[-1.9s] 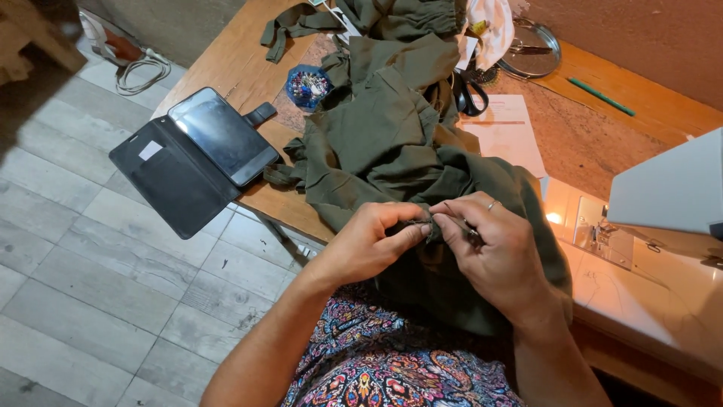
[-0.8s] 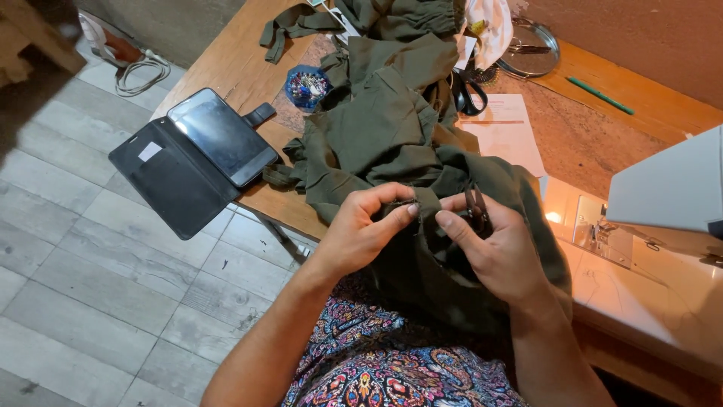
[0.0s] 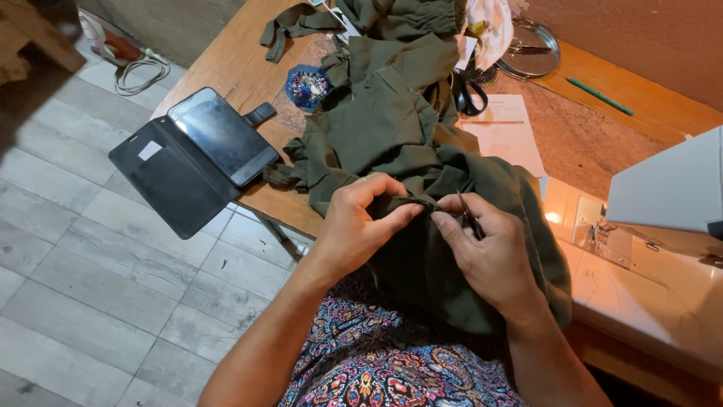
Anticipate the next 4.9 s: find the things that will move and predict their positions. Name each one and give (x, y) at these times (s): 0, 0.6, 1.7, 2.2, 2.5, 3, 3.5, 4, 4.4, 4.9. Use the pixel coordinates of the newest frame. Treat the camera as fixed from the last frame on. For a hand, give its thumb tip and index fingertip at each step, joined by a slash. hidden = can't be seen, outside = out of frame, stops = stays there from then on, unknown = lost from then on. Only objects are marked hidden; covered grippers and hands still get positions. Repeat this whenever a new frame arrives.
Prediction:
metal thread snips: (471, 219) (467, 218) (452, 229) stops
left hand: (417, 208)/(410, 198) (421, 228)/(434, 209) (420, 213)/(429, 214) (419, 213)/(430, 214) (424, 216)/(430, 215) stops
right hand: (439, 219)/(439, 210) (448, 210)/(435, 215) (446, 238)/(444, 255) (444, 237)/(445, 258) (444, 235)/(443, 252) (446, 238)/(444, 255) (443, 238)/(441, 253) stops

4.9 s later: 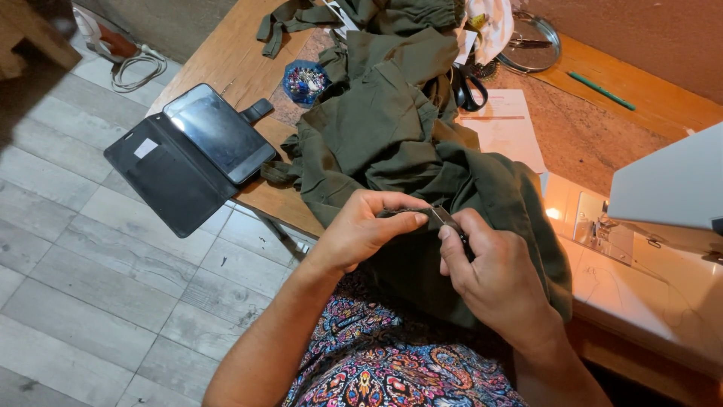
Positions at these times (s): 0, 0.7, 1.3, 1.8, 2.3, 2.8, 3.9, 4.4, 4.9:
metal thread snips: (450, 222) (449, 224) (448, 223) (449, 222) (456, 211) (468, 216) (489, 207) stops
left hand: (424, 217)/(432, 211) (426, 216)/(433, 212) (428, 217)/(434, 212) (430, 218)/(436, 216) (432, 229)/(440, 222) (427, 236)/(434, 225) (414, 210)/(419, 202) (429, 229)/(432, 212) (435, 239)/(435, 223)
right hand: (444, 233)/(445, 246) (443, 235)/(444, 246) (442, 234)/(440, 241) (441, 231)/(441, 242) (461, 210)/(453, 222) (442, 228)/(437, 198) (460, 220)/(462, 194) (459, 220)/(463, 201) (462, 219)/(468, 203)

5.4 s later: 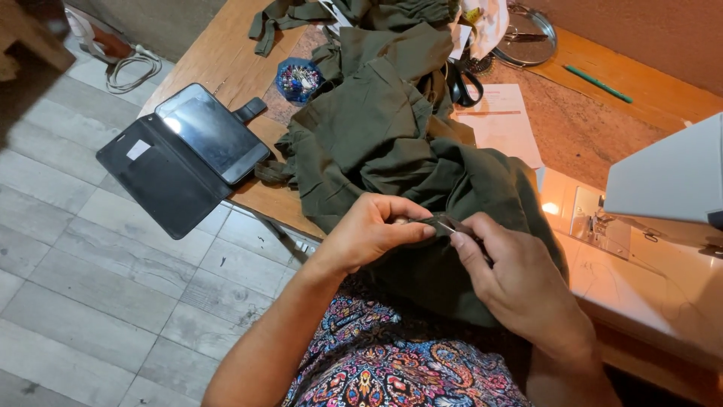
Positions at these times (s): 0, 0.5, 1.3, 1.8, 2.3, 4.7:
metal thread snips: (461, 231) (454, 230) (455, 227) (485, 199) (454, 225) hidden
left hand: (431, 229)/(435, 224) (432, 227)/(435, 223) (433, 230)/(434, 225) (438, 232)/(440, 224) (431, 225)/(438, 215) (402, 201)/(405, 198)
right hand: (456, 238)/(465, 248) (449, 240)/(465, 252) (448, 237)/(466, 248) (474, 210)/(481, 211) (448, 235)/(464, 246) (604, 296)/(612, 269)

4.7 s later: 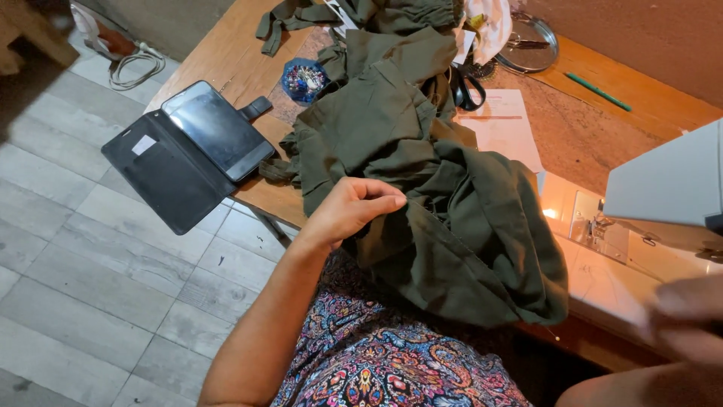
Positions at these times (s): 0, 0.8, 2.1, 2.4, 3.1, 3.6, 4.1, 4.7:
metal thread snips: hidden (471, 210) (432, 223) (432, 223) (433, 220) (433, 218) (460, 235) (459, 226)
left hand: (403, 201)/(406, 198) (403, 228)/(422, 221) (421, 228)/(425, 215) (421, 227)/(424, 215) (422, 225)/(426, 215) (421, 225)/(426, 216) (419, 216)/(423, 205) (418, 220)/(419, 209)
right hand: (601, 294)/(609, 268) (447, 219)/(441, 188) (431, 230)/(442, 245) (431, 230)/(442, 244) (432, 226)/(443, 244) (430, 224)/(441, 239) (431, 222)/(450, 249) (436, 231)/(433, 219)

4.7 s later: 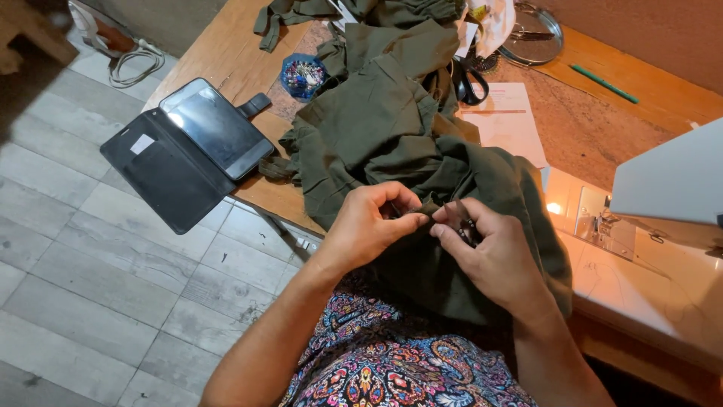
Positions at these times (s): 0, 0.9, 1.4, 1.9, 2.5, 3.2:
olive green garment: (427, 181) (426, 184) (425, 188) (425, 191) (431, 212) (441, 215)
metal thread snips: (463, 225) (456, 235) (505, 253) (489, 294) (556, 264) (675, 283)
left hand: (421, 220)/(423, 208) (410, 211)/(415, 196) (372, 162)/(373, 141) (360, 129)/(354, 115) (442, 113)/(439, 92) (364, 276)/(342, 279)
right hand: (439, 230)/(437, 218) (426, 236)/(423, 213) (471, 257)/(476, 254) (475, 304)/(474, 300) (510, 254)/(504, 245) (691, 301)/(699, 289)

